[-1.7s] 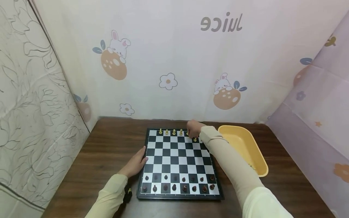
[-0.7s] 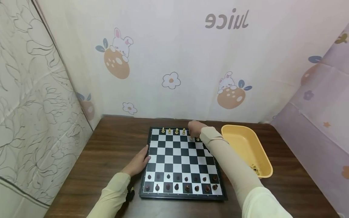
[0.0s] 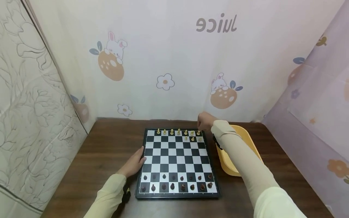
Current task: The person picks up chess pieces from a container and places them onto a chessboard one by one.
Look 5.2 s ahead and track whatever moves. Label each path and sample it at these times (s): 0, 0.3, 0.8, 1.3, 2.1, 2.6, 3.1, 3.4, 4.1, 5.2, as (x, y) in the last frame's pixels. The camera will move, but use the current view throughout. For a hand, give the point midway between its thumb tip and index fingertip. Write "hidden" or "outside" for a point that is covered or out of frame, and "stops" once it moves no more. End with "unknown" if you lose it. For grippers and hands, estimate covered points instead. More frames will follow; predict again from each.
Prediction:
cream chess pawn: hidden hidden hidden hidden hidden (241, 163) (238, 161) (232, 149) (216, 135) (185, 131)
right hand: (206, 129) (217, 128) (233, 133) (244, 145) (248, 162) (248, 162) (246, 160) (238, 150) (224, 136) (191, 133)

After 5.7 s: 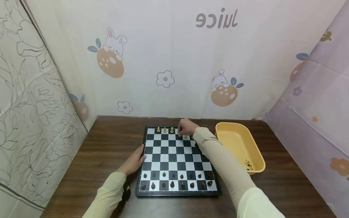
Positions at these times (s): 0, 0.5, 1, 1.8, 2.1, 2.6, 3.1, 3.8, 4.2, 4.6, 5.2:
right hand: (184, 135) (184, 138) (187, 135) (208, 128) (221, 129) (235, 135) (245, 146) (252, 159) stops

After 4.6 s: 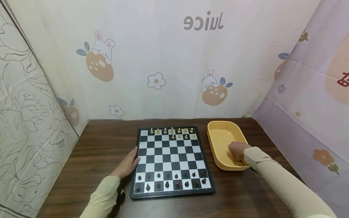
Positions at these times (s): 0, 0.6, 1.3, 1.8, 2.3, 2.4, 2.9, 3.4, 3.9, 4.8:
cream chess pawn: hidden hidden (238, 160) (233, 155) (225, 143) (224, 141) (214, 132) (201, 129) (187, 127) (165, 133)
right hand: (243, 156) (243, 156) (242, 156) (241, 152) (235, 142) (234, 138) (221, 134) (208, 130) (194, 129) (171, 133)

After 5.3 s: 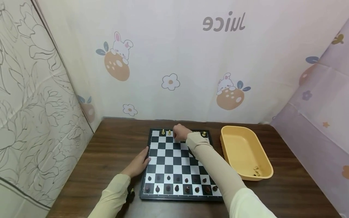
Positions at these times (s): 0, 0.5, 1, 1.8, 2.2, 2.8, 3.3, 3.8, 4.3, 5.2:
right hand: (180, 139) (180, 140) (186, 135) (220, 127) (238, 132) (256, 142) (260, 151) (264, 158) (263, 167) (262, 168)

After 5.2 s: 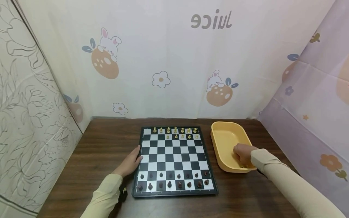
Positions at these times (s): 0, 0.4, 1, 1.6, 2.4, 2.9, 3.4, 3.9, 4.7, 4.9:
cream chess pawn: (241, 162) (233, 152) (227, 139) (213, 131) (194, 131) (178, 129) (168, 130) (162, 134) stops
right hand: (249, 161) (242, 154) (234, 141) (220, 132) (199, 131) (184, 130) (175, 131) (167, 136) (166, 136) (170, 133)

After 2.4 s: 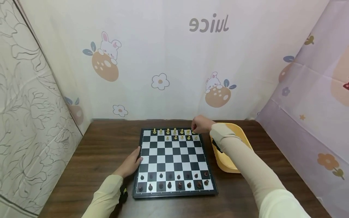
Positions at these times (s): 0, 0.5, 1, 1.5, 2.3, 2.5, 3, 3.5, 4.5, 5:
cream chess pawn: (193, 131) (178, 130) (168, 132) (162, 135) stops
right hand: (199, 132) (183, 131) (174, 132) (167, 137) (165, 138) (169, 134) (189, 128) (213, 126) (239, 143) (247, 155)

